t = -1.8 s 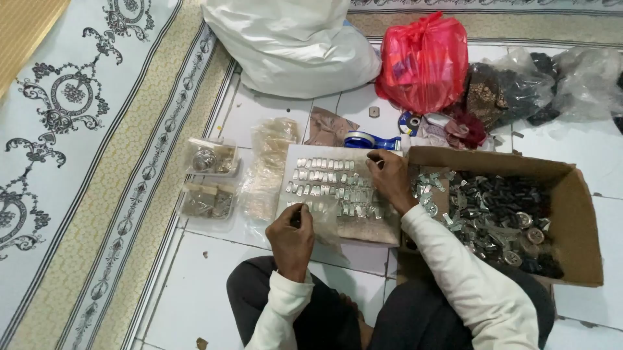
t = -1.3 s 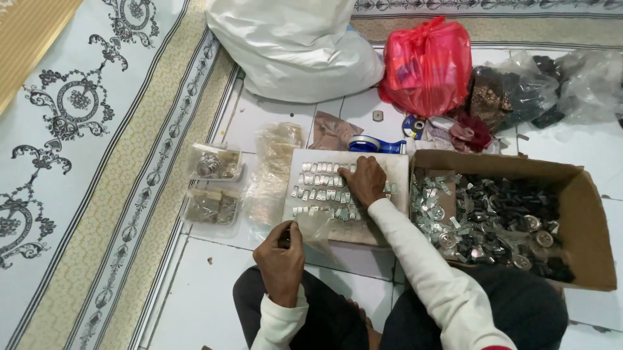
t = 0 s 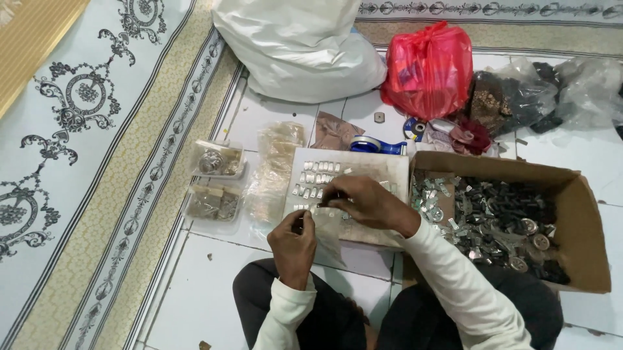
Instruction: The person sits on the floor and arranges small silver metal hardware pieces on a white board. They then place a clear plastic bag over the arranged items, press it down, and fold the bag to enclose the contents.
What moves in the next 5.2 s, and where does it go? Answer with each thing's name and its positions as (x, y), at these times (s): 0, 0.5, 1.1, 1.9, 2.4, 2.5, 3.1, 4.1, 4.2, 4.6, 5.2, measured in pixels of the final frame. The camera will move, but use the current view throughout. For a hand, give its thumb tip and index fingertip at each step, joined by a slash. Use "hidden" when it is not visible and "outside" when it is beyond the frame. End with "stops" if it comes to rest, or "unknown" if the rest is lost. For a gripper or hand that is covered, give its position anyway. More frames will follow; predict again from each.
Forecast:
small clear plastic bag: (327, 229) (326, 235) (314, 229) (304, 231) (302, 230) (302, 231) (312, 232) (305, 231) (303, 231) (301, 229) (306, 231)
left hand: (307, 214)/(309, 212) (307, 212)/(309, 210) (295, 222)/(297, 216) (284, 226)/(287, 221) (283, 224)/(284, 220) (284, 223)/(285, 219) (293, 216)/(296, 215) (286, 224)/(289, 221) stops
right hand: (326, 203)/(324, 197) (315, 217)/(315, 211) (352, 168)/(351, 164) (336, 167)/(339, 166) (333, 165)/(335, 161) (334, 166)/(335, 163) (311, 214)/(307, 211) (323, 165)/(325, 158) (324, 164)/(324, 158) (315, 163)/(316, 162) (302, 213)/(296, 202)

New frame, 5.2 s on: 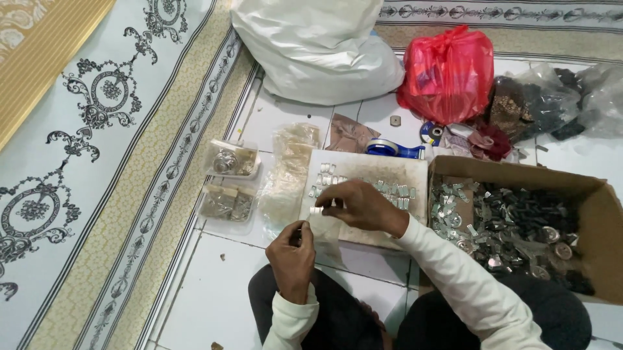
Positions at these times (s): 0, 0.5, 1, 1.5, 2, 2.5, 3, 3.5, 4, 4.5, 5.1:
small clear plastic bag: (325, 235) (321, 236) (314, 239) (319, 239) (318, 238) (318, 239) (324, 235) (335, 242) (341, 244) (347, 247) (348, 248)
left hand: (306, 225)/(308, 222) (302, 230)/(304, 227) (295, 233)/(298, 231) (299, 233)/(302, 231) (300, 233)/(302, 230) (299, 233)/(301, 231) (306, 228)/(307, 224) (317, 231)/(319, 228) (322, 238)/(322, 234) (328, 238)/(328, 236) (328, 239)/(328, 236)
right hand: (322, 216)/(316, 205) (331, 169)/(325, 155) (336, 168)/(337, 169) (346, 169)/(347, 170) (347, 168)/(346, 167) (349, 169)/(352, 168) (332, 217)/(330, 210) (376, 178)/(373, 171) (405, 200)/(396, 195) (408, 194)/(400, 192) (407, 187)/(405, 187)

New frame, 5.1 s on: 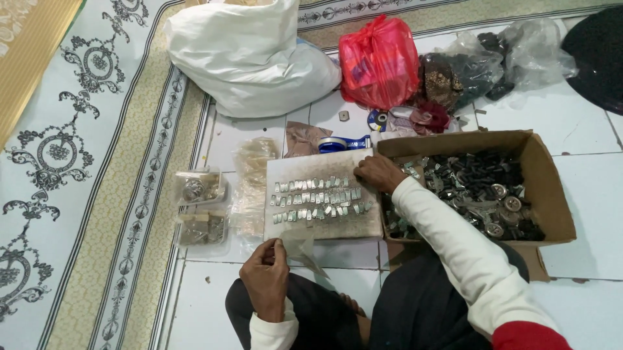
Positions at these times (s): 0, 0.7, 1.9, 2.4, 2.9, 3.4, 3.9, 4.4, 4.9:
small clear plastic bag: (299, 247) (313, 241) (303, 245) (300, 244) (297, 244) (302, 244) (303, 245) (298, 247) (292, 249)
left hand: (278, 243)/(279, 240) (294, 232)/(296, 230) (285, 238)/(285, 234) (280, 240)/(282, 238) (279, 239)/(281, 238) (281, 236)/(283, 232) (283, 235)/(283, 231) (278, 239)/(280, 236) (271, 241)/(274, 237)
right hand: (363, 177)/(360, 177) (313, 226)/(304, 217) (347, 181)/(347, 173) (335, 185)/(339, 174) (334, 183)/(333, 175) (299, 213)/(296, 207) (296, 211)/(292, 203) (327, 182)/(332, 181) (321, 185)/(326, 181)

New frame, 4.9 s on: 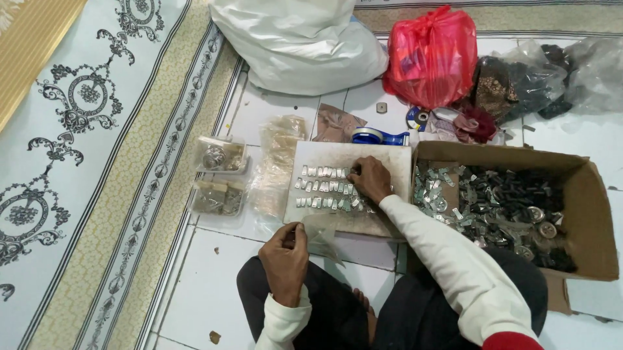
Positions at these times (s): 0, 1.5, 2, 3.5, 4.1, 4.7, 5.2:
right hand: (348, 175)/(354, 173) (325, 233)/(324, 223) (323, 220)/(319, 211) (344, 180)/(339, 175) (348, 178)/(343, 173) (348, 179)/(352, 173) (324, 208)/(320, 201)

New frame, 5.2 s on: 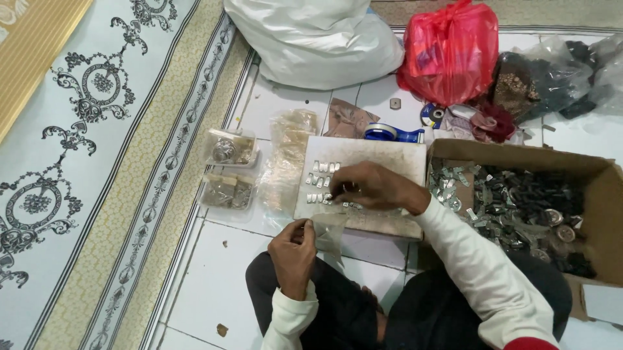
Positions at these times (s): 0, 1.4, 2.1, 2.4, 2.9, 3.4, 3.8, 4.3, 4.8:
left hand: (309, 223)/(311, 220) (300, 231)/(300, 226) (304, 230)/(305, 226) (303, 229)/(302, 223) (308, 227)/(310, 222) (306, 229)/(306, 223) (302, 230)/(304, 226) (304, 230)/(305, 225) (320, 226)/(322, 223)
right hand: (336, 204)/(332, 198) (347, 169)/(326, 164) (347, 166)/(340, 165) (343, 170)/(343, 167) (324, 234)/(315, 223) (333, 169)/(310, 158) (329, 170)/(331, 171) (343, 164)/(338, 163) (338, 218)/(338, 215)

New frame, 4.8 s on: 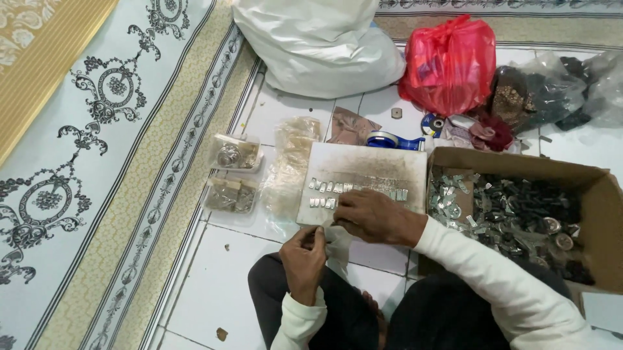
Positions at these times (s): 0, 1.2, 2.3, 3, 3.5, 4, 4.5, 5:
small clear plastic bag: (337, 245) (361, 245) (357, 249) (364, 245) stops
left hand: (321, 229)/(323, 226) (344, 233)/(347, 231) (339, 234)/(343, 233) (346, 230)/(348, 229) (349, 231)/(350, 229) (342, 232)/(345, 232) stops
right hand: (339, 221)/(340, 219) (398, 200)/(395, 197) (399, 198)/(400, 200) (373, 230)/(371, 219) (377, 195)/(373, 186) (381, 200)/(371, 197) (387, 196)/(381, 191) (383, 189)/(385, 189)

